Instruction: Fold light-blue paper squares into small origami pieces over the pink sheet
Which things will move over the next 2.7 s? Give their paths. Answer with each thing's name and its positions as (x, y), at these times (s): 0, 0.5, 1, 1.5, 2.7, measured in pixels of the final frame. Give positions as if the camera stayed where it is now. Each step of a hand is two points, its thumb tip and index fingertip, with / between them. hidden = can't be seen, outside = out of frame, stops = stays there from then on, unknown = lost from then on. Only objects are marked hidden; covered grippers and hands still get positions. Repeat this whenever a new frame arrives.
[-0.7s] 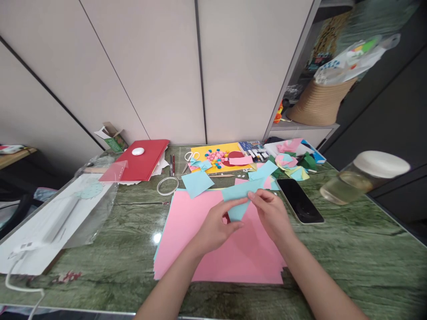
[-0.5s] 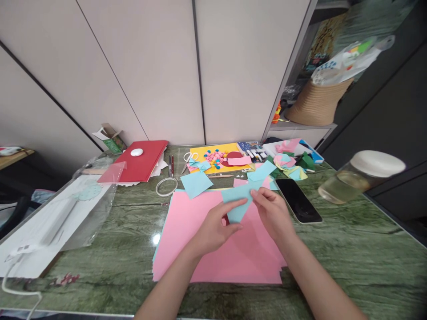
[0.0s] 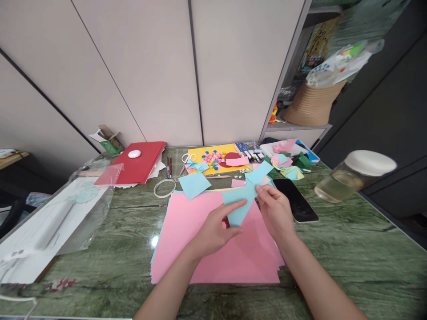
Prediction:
light-blue folded paper: (238, 203) (240, 204) (235, 202) (229, 203) (224, 219)
left hand: (244, 231)/(245, 201) (246, 234)/(247, 203) (240, 231)/(239, 198) (209, 192)/(217, 191) (225, 205)/(219, 197)
right hand: (257, 187)/(262, 200) (262, 186)/(265, 197) (255, 193)/(251, 184) (236, 201)/(238, 207) (229, 210)/(234, 215)

